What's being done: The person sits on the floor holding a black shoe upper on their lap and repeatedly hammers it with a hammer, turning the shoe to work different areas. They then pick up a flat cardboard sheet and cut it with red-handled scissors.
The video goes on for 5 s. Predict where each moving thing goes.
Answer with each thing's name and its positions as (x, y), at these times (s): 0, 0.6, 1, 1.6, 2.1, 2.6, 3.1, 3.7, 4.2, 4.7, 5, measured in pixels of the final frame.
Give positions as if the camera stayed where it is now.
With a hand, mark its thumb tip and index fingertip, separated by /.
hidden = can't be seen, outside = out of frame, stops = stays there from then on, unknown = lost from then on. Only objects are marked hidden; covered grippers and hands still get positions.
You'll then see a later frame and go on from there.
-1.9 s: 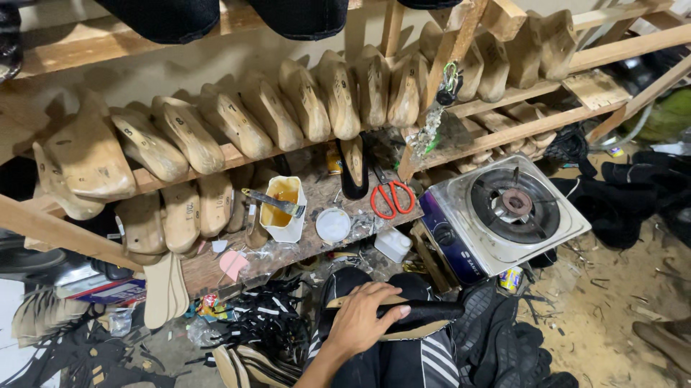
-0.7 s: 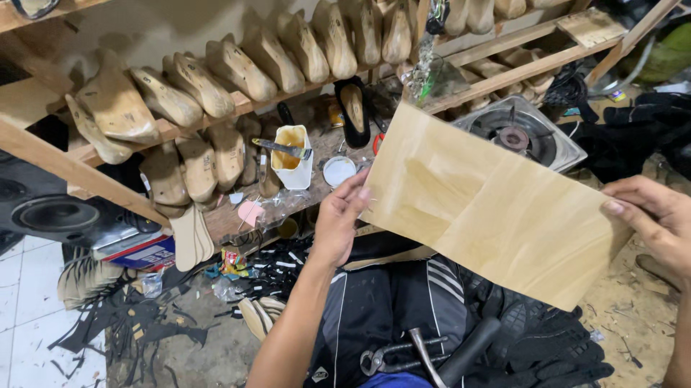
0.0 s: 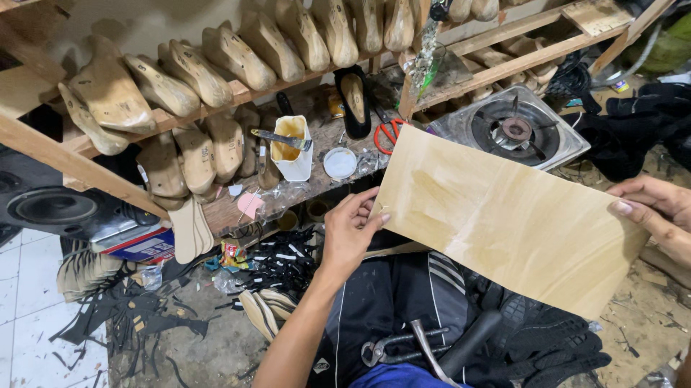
tan cardboard sheet: (505, 220) (500, 233) (499, 279) (439, 250) (408, 252) (416, 239) (434, 231) (432, 236) (432, 241) (428, 246) (435, 257)
red-handled scissors: (385, 126) (385, 126) (385, 126) (385, 126) (383, 128) (422, 126) (454, 353) (396, 328) (398, 325) (399, 321) (405, 311)
left hand: (382, 216)/(378, 190) (350, 218)/(353, 210) (373, 282)/(378, 270) (368, 285)/(375, 275) (346, 295)/(353, 283) (356, 286)/(351, 264) (368, 260)/(365, 252) (366, 270)/(363, 261) (369, 279)/(366, 271) (358, 261)/(355, 256) (370, 282)/(366, 276)
right hand: (616, 206)/(603, 199) (615, 215)/(602, 208) (586, 232)/(575, 228) (464, 172)/(456, 170) (380, 139)/(386, 123) (417, 136)/(421, 129) (461, 380)/(457, 359) (389, 350)/(384, 341) (387, 336)/(393, 347) (393, 330)/(399, 351) (403, 302)/(408, 338)

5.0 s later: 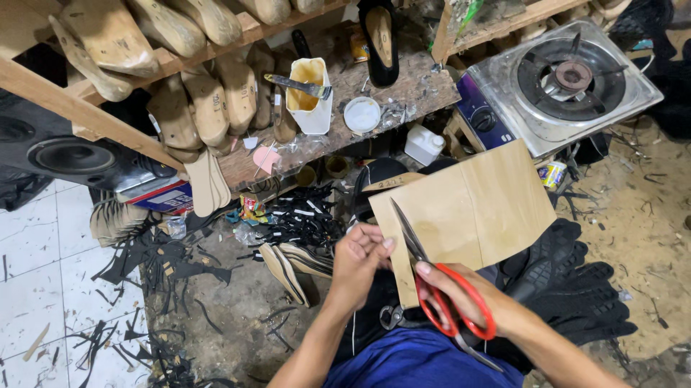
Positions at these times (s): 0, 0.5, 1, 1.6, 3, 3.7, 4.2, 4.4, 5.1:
tan cardboard sheet: (464, 218) (481, 218) (481, 218) (473, 186) (472, 210) (488, 223) (488, 223) (491, 223) (485, 208)
red-handled scissors: (429, 274) (420, 254) (441, 244) (465, 298) (438, 276) (439, 247) (457, 243) (465, 243) (475, 289)
narrow cardboard strip: hidden (389, 237) (365, 106) stops
narrow cardboard strip: hidden hidden hidden hidden hidden (417, 217) (369, 86) stops
left hand: (392, 242)/(388, 236) (383, 231)/(382, 221) (397, 182)/(398, 191) (425, 214)/(424, 209) (411, 212)/(409, 207) (402, 213)/(404, 207) (410, 194)/(412, 199) (443, 235)/(444, 230) (446, 234)/(450, 225)
right hand: (427, 264)/(430, 300) (417, 253)/(417, 277) (437, 247)/(431, 267) (453, 318)/(450, 323) (429, 280)/(425, 296) (438, 244)/(427, 272) (462, 242)/(439, 262) (472, 243)/(446, 264) (454, 302)/(456, 314)

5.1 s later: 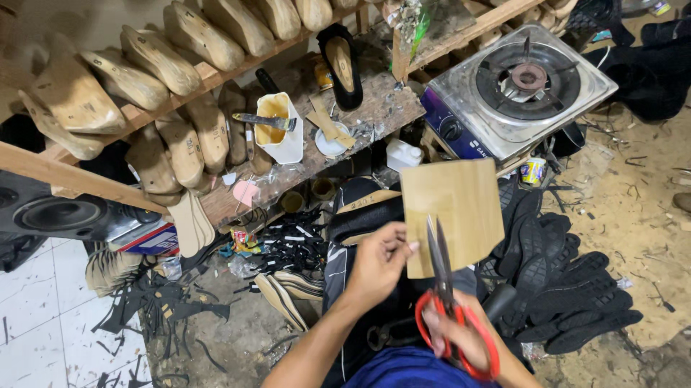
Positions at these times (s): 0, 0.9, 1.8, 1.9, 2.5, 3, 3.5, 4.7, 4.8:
tan cardboard sheet: (452, 216) (434, 207) (446, 240) (449, 240) (459, 234) (461, 233) (423, 193) (413, 204) (416, 207)
red-handled scissors: (446, 297) (415, 300) (416, 279) (413, 278) (420, 259) (436, 261) (438, 332) (404, 300) (401, 294)
narrow cardboard strip: hidden hidden hidden (395, 267) (334, 117) stops
left hand: (416, 246)/(419, 236) (380, 237)/(376, 228) (393, 256)/(391, 253) (391, 255)/(389, 252) (316, 115)/(310, 114) (411, 255)/(417, 248) (375, 224)/(376, 218) (359, 246)/(357, 245) (365, 252)/(361, 251)
right hand: (432, 313)/(436, 324) (402, 303)/(411, 322) (409, 273)/(406, 303) (404, 272)/(396, 295) (427, 255)/(412, 279) (430, 262)/(423, 283) (430, 356)/(430, 351) (393, 315)/(402, 324) (391, 307)/(399, 318)

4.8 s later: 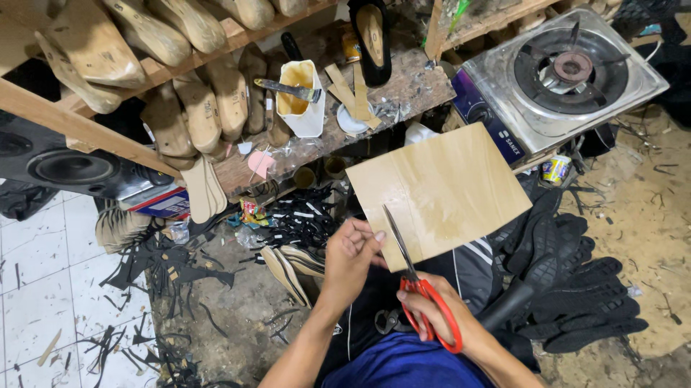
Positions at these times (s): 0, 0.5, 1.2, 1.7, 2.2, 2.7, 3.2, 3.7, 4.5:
tan cardboard sheet: (438, 194) (443, 203) (474, 230) (474, 230) (468, 214) (454, 190) (452, 194) (454, 205) (478, 232)
red-handled scissors: (415, 280) (420, 280) (425, 256) (443, 252) (449, 295) (429, 288) (424, 285) (427, 278) (434, 257)
narrow cardboard strip: hidden hidden (376, 209) (360, 89) stops
left hand: (382, 234)/(378, 233) (371, 212)/(369, 209) (368, 192)/(371, 184) (396, 202)/(392, 213) (418, 236)/(423, 223) (402, 218)/(400, 213) (398, 223)/(396, 217) (395, 207)/(390, 201) (377, 185)/(379, 178)
right hand: (404, 293)/(411, 304) (414, 285)/(419, 312) (423, 252)/(419, 279) (445, 247)/(431, 271) (434, 317)/(434, 318) (417, 306)/(417, 300) (411, 290)/(417, 306) (415, 284)/(418, 301) (431, 254)/(426, 280)

